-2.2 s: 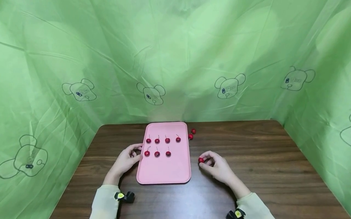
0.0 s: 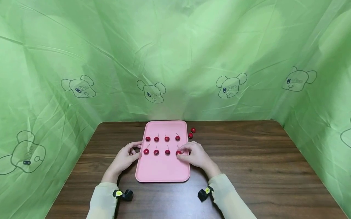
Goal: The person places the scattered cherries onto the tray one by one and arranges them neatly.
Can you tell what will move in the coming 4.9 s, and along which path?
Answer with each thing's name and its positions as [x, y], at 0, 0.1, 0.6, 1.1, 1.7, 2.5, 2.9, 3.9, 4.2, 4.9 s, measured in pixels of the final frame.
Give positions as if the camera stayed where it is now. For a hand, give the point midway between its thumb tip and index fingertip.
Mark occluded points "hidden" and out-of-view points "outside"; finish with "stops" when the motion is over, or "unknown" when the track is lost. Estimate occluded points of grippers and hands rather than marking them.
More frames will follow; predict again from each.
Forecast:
red cherry with stem: [194, 130] [194, 130] [194, 130] [194, 130] [194, 130] [194, 130] [194, 130] [194, 131] [197, 132] [199, 135]
right hand: [177, 155] [177, 154] [178, 154] [179, 152] [183, 147] [195, 130] [192, 126] [191, 132] [194, 133] [198, 136]

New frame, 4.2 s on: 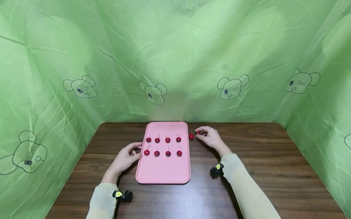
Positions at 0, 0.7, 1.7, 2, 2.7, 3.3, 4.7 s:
red cherry with stem: [198, 133] [200, 136] [192, 134] [183, 136] [157, 145] [147, 157] [144, 168]
right hand: [195, 134] [199, 138] [190, 136] [182, 138] [155, 147] [144, 160] [141, 171]

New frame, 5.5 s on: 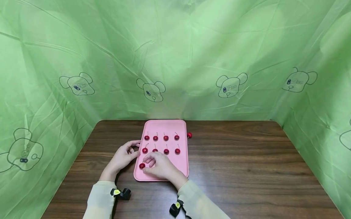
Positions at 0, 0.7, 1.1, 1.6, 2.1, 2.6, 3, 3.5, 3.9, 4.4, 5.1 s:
red cherry with stem: [189, 135] [189, 135] [189, 135] [189, 135] [189, 135] [189, 135] [190, 135] [195, 132] [196, 133] [194, 137] [181, 143]
right hand: [142, 167] [147, 160] [170, 138] [189, 131] [188, 133] [187, 135] [188, 135] [193, 133] [194, 134] [191, 138] [179, 145]

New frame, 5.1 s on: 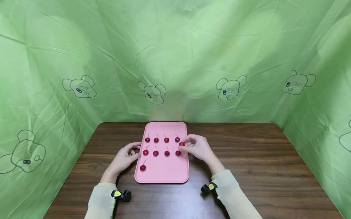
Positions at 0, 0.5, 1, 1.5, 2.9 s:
red cherry with stem: [182, 144] [167, 154] [157, 164] [156, 166] [155, 167]
right hand: [180, 146] [164, 157] [154, 167] [153, 169] [153, 170]

